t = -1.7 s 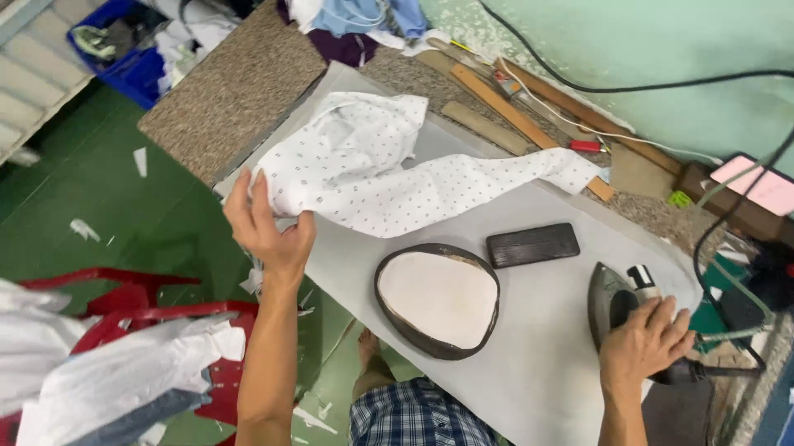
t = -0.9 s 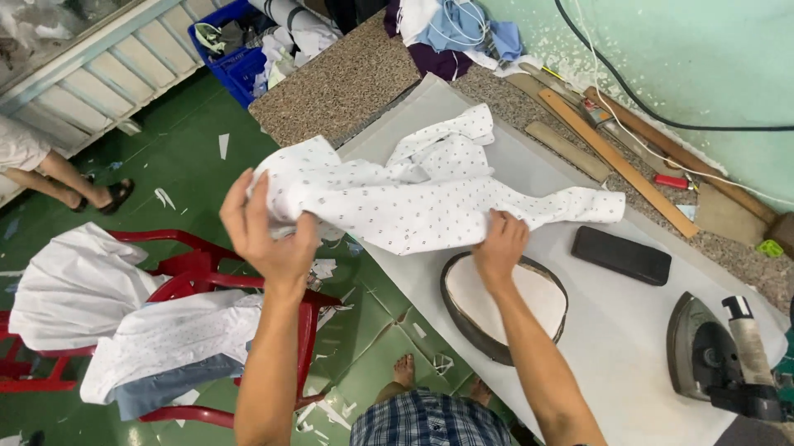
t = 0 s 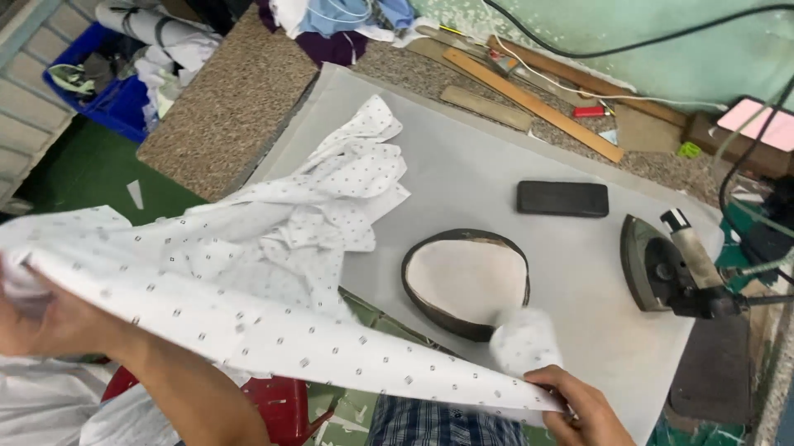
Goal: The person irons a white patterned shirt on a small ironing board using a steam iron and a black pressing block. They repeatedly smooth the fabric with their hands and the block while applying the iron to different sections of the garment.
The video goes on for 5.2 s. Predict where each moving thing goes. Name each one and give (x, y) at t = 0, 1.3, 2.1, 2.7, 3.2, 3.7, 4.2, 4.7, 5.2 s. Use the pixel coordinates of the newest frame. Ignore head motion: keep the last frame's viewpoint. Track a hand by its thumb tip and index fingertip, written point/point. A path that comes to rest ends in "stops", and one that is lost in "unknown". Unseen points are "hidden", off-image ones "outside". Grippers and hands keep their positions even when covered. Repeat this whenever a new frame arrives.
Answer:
white patterned shirt: (267, 279) (341, 229) (351, 221) (355, 227) (358, 221) (354, 229) stops
steam iron: (670, 266) (670, 266) (670, 266) (670, 266) (670, 266) (670, 265) (636, 327) (641, 327) (611, 314)
black pressing block: (562, 198) (562, 198) (562, 198) (562, 198) (562, 198) (562, 198) (559, 209) (447, 251) (414, 341)
right hand: (547, 399)/(525, 380) (459, 426)/(467, 428) (492, 351)/(498, 347) (492, 352)/(493, 364) (494, 357)/(488, 361) (666, 247)/(698, 229) (637, 324)/(660, 296) (643, 318)/(658, 299) (594, 299)/(605, 275)

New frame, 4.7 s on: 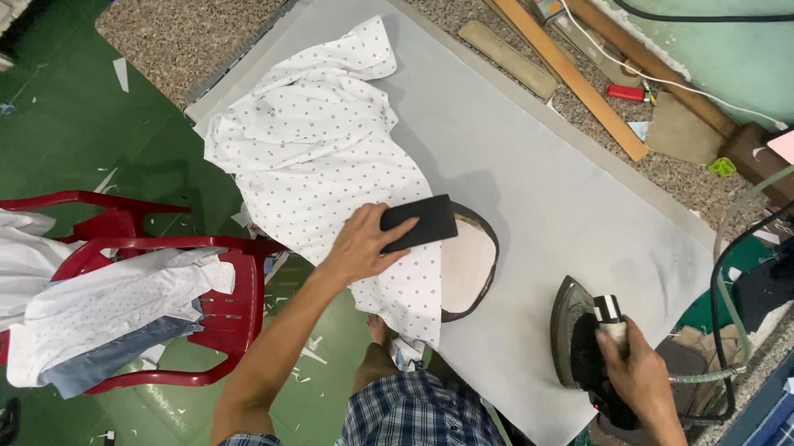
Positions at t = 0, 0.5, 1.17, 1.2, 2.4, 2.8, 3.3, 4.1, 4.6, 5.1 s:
steam iron: (595, 344) (554, 329) (427, 251) (432, 251) (447, 250) (448, 253) (455, 250) (578, 289) (577, 281) (581, 303)
black pressing block: (407, 224) (354, 311) (274, 322) (278, 319) (273, 272) (288, 266) (275, 283) (383, 277) (411, 249) (520, 235)
left hand: (409, 254)/(418, 222) (350, 350)/(353, 312) (306, 339)/(309, 320) (308, 336)/(311, 317) (270, 297)/(312, 265) (267, 285)/(320, 265) (269, 302)/(310, 288) (387, 304)/(394, 269) (421, 271)/(429, 241) (524, 253)/(535, 223)
right hand: (599, 341)/(623, 324) (550, 316)/(572, 291) (405, 275)/(425, 254) (410, 274)/(429, 252) (430, 263)/(447, 243) (430, 264)/(449, 244) (433, 262)/(451, 243) (579, 269)/(611, 272) (570, 321)/(605, 294) (582, 288)/(612, 270)

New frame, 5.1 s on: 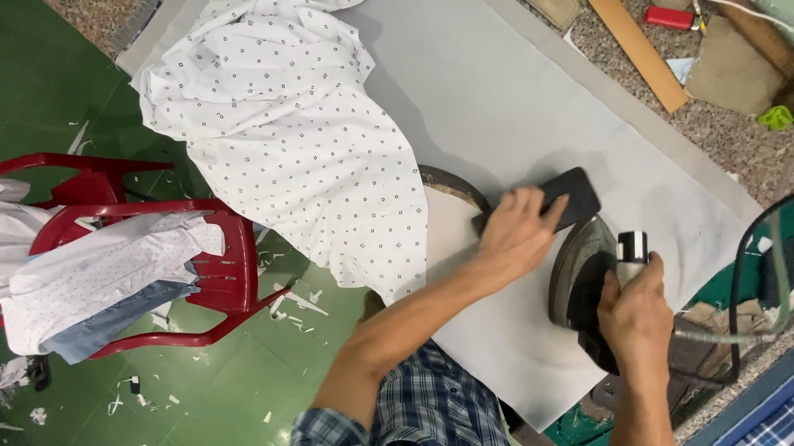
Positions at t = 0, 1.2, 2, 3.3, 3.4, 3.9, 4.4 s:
steam iron: (608, 291) (559, 294) (431, 235) (445, 234) (443, 236) (445, 239) (529, 273)
black pressing block: (540, 208) (568, 191) stops
left hand: (543, 229)/(560, 194) (393, 246)/(404, 180) (371, 194)/(393, 163) (377, 195)/(394, 160) (376, 195)/(395, 160) (378, 195)/(398, 161) (379, 193)/(399, 169)
right hand: (612, 275)/(651, 254) (563, 308)/(601, 278) (418, 268)/(431, 224) (426, 250)/(448, 225) (425, 251)/(446, 226) (425, 252)/(447, 229) (528, 275)/(557, 264)

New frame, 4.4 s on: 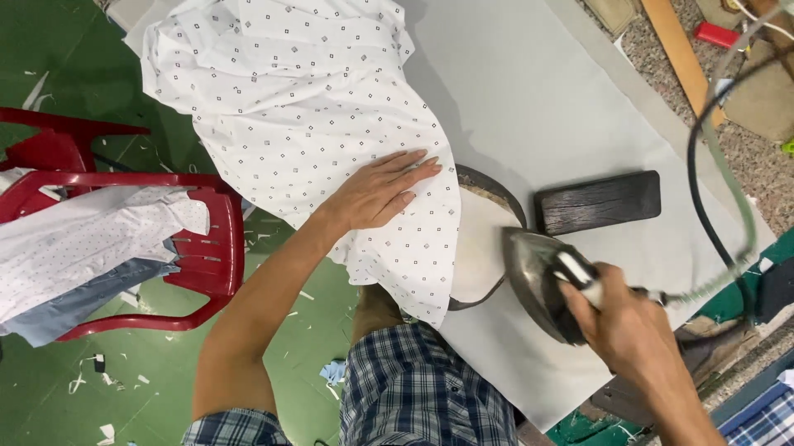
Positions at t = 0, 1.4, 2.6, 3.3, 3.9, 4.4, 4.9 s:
white patterned shirt: (310, 118) (310, 118) (313, 106) (332, 113) stops
steam iron: (564, 287) (639, 331) (639, 331) (639, 331) (639, 331) (626, 327) (578, 374)
black pressing block: (598, 202) (464, 232) (569, 181) (569, 181) (568, 181) (589, 187) (433, 324)
left hand: (411, 192)/(436, 169) (410, 193)/(434, 160) (428, 145)/(441, 123) (452, 232)/(472, 202) (549, 203)/(597, 179) (578, 221)/(611, 179) (436, 341)/(457, 311)
right hand: (566, 290)/(590, 279) (473, 258)/(448, 225) (425, 335)/(437, 319) (446, 321)/(441, 324) (608, 371)/(670, 357) (619, 326)/(650, 303) (580, 370)/(590, 342)

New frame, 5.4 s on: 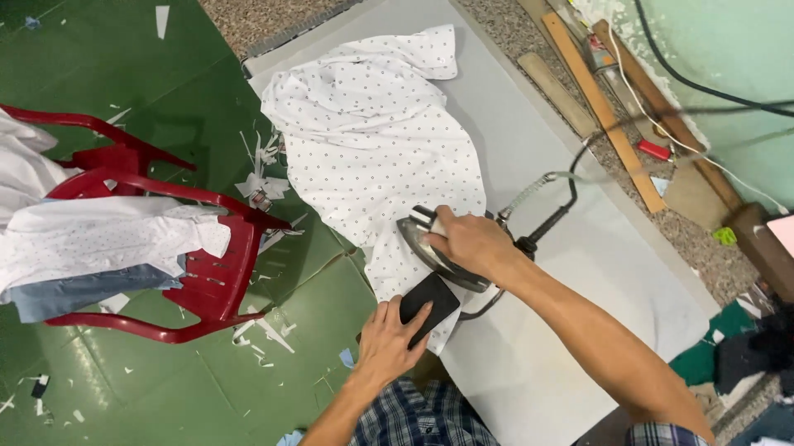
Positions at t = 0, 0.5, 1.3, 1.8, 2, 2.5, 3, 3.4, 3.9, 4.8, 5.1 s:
white patterned shirt: (378, 149) (378, 149) (378, 149) (378, 149) (378, 149) (378, 149) (378, 149) (378, 149) (378, 149) (414, 166) (413, 175)
steam iron: (457, 248) (450, 215) (458, 222) (487, 235) (553, 276) (598, 310) (576, 328) (589, 314) (605, 312) stops
black pressing block: (416, 312) (425, 301) (422, 303) (419, 303) (408, 309) (465, 212) (505, 220) (586, 240) (613, 217) stops
left hand: (427, 335)/(430, 302) (435, 320)/(434, 289) (435, 320)/(433, 291) (433, 321)/(432, 292) (418, 330)/(422, 299) (471, 234)/(490, 213) (517, 243)/(534, 217) (554, 226)/(569, 215) (438, 164)/(462, 157) (398, 225)/(392, 217) (418, 296)/(417, 301)
right hand: (427, 236)/(449, 229) (413, 204)/(437, 197) (424, 210)/(450, 204) (459, 220)/(483, 216) (540, 256)/(561, 251) (604, 284)/(625, 300) (576, 309)/(600, 314) (591, 293)/(616, 302) (504, 339)/(527, 324) (495, 309)/(488, 319) (486, 318)/(480, 324)

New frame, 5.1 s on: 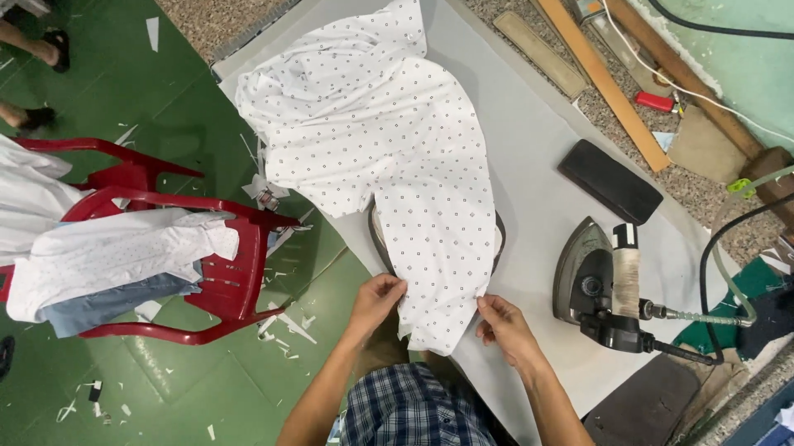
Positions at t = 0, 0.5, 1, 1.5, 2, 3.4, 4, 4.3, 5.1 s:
steam iron: (604, 285) (604, 285) (604, 285) (604, 285) (582, 317) (593, 250) (549, 228) (447, 212) (451, 206)
black pressing block: (610, 182) (610, 182) (610, 182) (610, 182) (612, 183) (455, 315) (401, 278) (394, 290) (394, 295)
left hand: (405, 284)/(405, 288) (398, 315)/(396, 320) (414, 262)/(408, 233) (455, 275)/(463, 225) (569, 203)/(604, 178) (469, 337)/(487, 310) (421, 294)/(422, 265) (413, 309)/(410, 279) (413, 312)/(409, 282)
right hand: (479, 300)/(474, 306) (476, 328)/(473, 337) (471, 291)/(494, 267) (509, 269)/(535, 249) (585, 296)/(603, 302) (609, 287)/(618, 248) (542, 224)/(562, 197) (416, 240)/(425, 205) (416, 239)/(437, 214)

